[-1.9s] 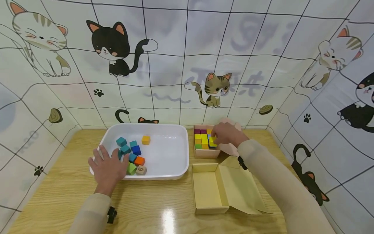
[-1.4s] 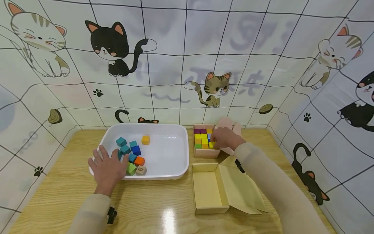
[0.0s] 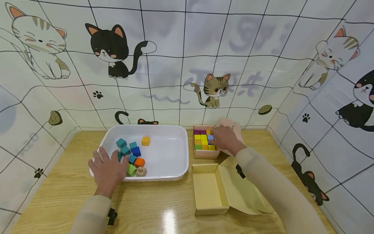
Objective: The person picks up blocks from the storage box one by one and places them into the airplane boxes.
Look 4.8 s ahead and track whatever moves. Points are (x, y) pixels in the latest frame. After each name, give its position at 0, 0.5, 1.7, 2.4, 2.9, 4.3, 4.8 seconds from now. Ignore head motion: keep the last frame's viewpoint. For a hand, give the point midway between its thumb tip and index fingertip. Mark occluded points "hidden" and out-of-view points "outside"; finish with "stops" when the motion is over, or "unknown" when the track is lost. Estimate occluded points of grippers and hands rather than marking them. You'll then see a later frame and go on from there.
pink cardboard box: (210, 142) (210, 142) (226, 143) (238, 141) (245, 142) stops
yellow cardboard box: (221, 188) (221, 188) (221, 188) (221, 188) (221, 188) (217, 180) (217, 180)
right hand: (212, 140) (212, 139) (228, 140) (239, 142) (246, 141) (209, 157) (220, 175)

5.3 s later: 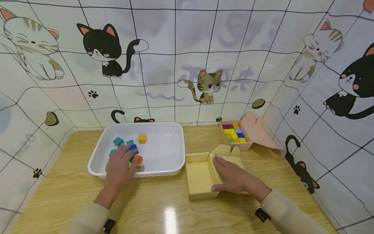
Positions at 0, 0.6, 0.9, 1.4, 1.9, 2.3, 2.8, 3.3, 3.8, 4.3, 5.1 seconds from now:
yellow cardboard box: (213, 174) (205, 175) (198, 172) (192, 158) (191, 156) (195, 155) stops
white plastic storage tray: (139, 150) (132, 150) (120, 150) (115, 150) stops
amber yellow block: (143, 139) (143, 139) (143, 139) (143, 139) (143, 139) (143, 139) (143, 139) (143, 139) (124, 135) (125, 136) (128, 143)
left hand: (139, 155) (148, 166) (138, 164) (134, 163) (135, 163) (134, 163) (134, 162) (124, 143) (125, 138) (126, 140) (127, 145)
right hand: (215, 172) (206, 174) (198, 171) (193, 157) (187, 154) unknown

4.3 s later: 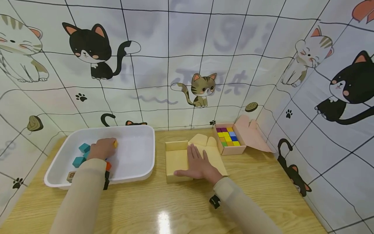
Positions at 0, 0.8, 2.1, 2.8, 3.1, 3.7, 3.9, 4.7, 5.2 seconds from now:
amber yellow block: (115, 144) (118, 150) (167, 144) (173, 150) hidden hidden hidden (170, 153) (170, 153)
left hand: (117, 145) (118, 150) (171, 144) (176, 151) (175, 152) (173, 152) (174, 150) (113, 161) (107, 166)

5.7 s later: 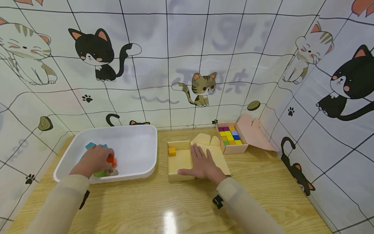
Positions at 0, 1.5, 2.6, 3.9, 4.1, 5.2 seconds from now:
red-orange block: (111, 160) (178, 148) (180, 153) stops
left hand: (115, 163) (182, 149) (181, 149) (111, 140) (103, 149) (94, 169)

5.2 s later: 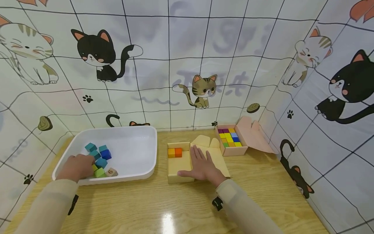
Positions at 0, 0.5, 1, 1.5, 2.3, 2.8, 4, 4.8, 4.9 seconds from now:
lime yellow block: (94, 168) (96, 157) (123, 142) (158, 136) (185, 146) (187, 152) stops
left hand: (93, 169) (96, 160) (125, 143) (160, 138) (187, 147) (189, 150) (176, 141) (109, 147) (105, 152)

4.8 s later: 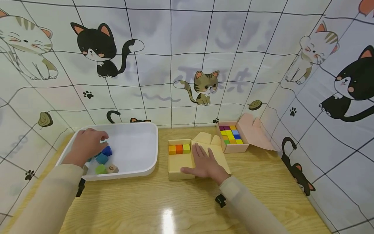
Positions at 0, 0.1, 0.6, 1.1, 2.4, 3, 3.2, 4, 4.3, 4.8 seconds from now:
medium blue block: (102, 159) (102, 159) (103, 159) (102, 150) (175, 153) (175, 155) stops
left hand: (110, 143) (106, 148) (103, 162) (104, 152) (176, 153) (175, 152) (175, 152) (148, 136) (122, 143) (105, 166)

